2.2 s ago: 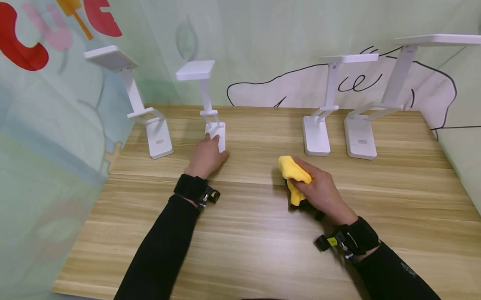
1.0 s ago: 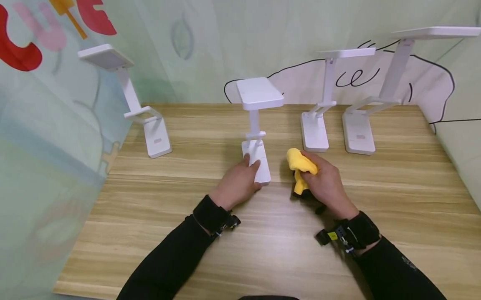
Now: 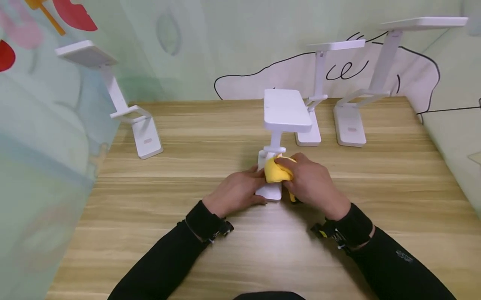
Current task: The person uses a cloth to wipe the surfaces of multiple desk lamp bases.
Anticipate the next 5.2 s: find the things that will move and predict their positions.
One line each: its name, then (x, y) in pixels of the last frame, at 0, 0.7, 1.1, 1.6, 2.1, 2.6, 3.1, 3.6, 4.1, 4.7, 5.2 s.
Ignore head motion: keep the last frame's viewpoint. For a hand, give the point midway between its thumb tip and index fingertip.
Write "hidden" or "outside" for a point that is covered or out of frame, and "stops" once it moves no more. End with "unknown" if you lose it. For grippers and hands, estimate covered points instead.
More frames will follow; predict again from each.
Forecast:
white folding desk lamp: (275, 148) (275, 145) (276, 145) (275, 146) (275, 145) (275, 145) (274, 145) (275, 145) (275, 145) (275, 144) (262, 131)
yellow cloth: (278, 172) (283, 169) (265, 166) (278, 168) (277, 169) (269, 164) (287, 170) (287, 165) (286, 162) (282, 165) (285, 154)
left hand: (274, 191) (273, 189) (271, 196) (273, 191) (275, 189) (275, 189) (274, 189) (273, 188) (274, 189) (274, 187) (265, 175)
right hand: (285, 171) (288, 172) (271, 169) (283, 171) (282, 171) (273, 167) (293, 174) (293, 167) (284, 152) (289, 159) (290, 157)

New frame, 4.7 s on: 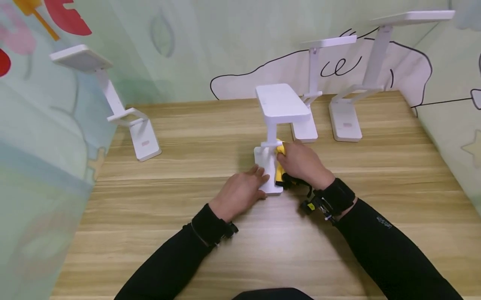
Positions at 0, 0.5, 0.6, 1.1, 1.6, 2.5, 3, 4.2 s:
white folding desk lamp: (271, 142) (259, 130) (261, 131) stops
yellow cloth: (280, 163) (282, 152) (279, 147) (281, 161) (271, 154) (272, 164) (271, 163) (282, 155)
left hand: (272, 185) (263, 173) (264, 174) (266, 175) (267, 174) (267, 169) (265, 166) (266, 173)
right hand: (286, 156) (287, 154) (285, 150) (285, 162) (274, 156) (279, 166) (275, 167) (288, 158)

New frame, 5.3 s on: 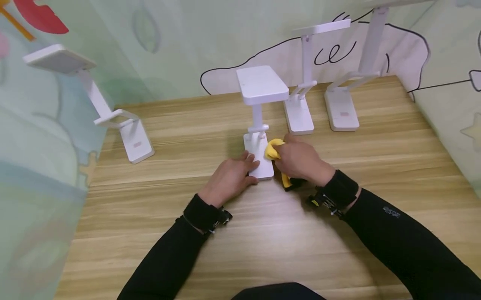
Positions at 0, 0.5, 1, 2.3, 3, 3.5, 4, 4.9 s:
yellow cloth: (275, 153) (279, 179) (254, 193) (266, 149) (272, 151) (274, 148) (282, 172) (265, 168)
left hand: (263, 170) (262, 170) (258, 166) (257, 167) (258, 167) (259, 167) (259, 167) (272, 156)
right hand: (284, 159) (284, 185) (260, 195) (271, 152) (277, 152) (281, 146) (287, 175) (271, 154)

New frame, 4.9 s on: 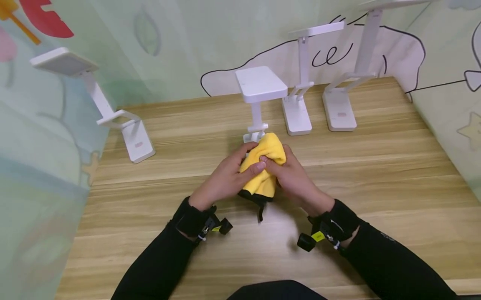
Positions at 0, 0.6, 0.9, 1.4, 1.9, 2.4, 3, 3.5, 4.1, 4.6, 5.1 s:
yellow cloth: (262, 167) (234, 160) (221, 153) (240, 129) (247, 130) (237, 135) (256, 154) (238, 152) (249, 155) (249, 171) (257, 162)
left hand: (269, 156) (239, 153) (223, 148) (244, 123) (250, 129) (242, 141) (257, 154) (239, 158) (248, 154) (253, 175) (257, 166)
right hand: (268, 154) (262, 160) (275, 159) (266, 164) (266, 164) (266, 163) (265, 164) (268, 161) stops

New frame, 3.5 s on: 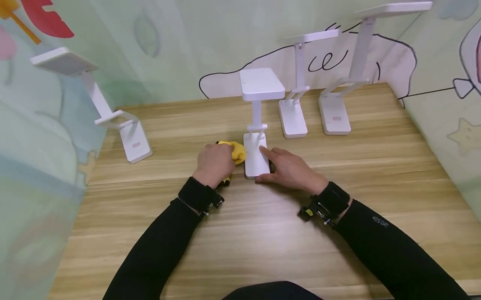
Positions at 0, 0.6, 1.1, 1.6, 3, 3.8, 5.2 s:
white folding desk lamp: (257, 126) (257, 124) (258, 125) (258, 124) (258, 125) (257, 125) (256, 116)
yellow cloth: (235, 153) (246, 156) (245, 172) (254, 164) (252, 153) (253, 151) (228, 164)
left hand: (236, 160) (245, 156) (249, 176) (253, 167) (255, 155) (254, 152) (234, 164)

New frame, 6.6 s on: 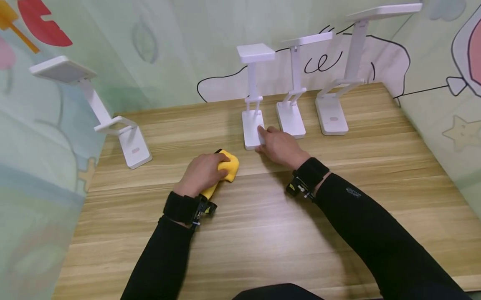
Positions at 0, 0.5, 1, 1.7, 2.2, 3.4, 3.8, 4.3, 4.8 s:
yellow cloth: (228, 167) (228, 166) (228, 166) (230, 167) (228, 165) (261, 164) (267, 163) (273, 167) (266, 173)
right hand: (263, 138) (262, 136) (262, 134) (264, 137) (273, 140) (262, 153) (268, 150) (274, 156) (265, 164)

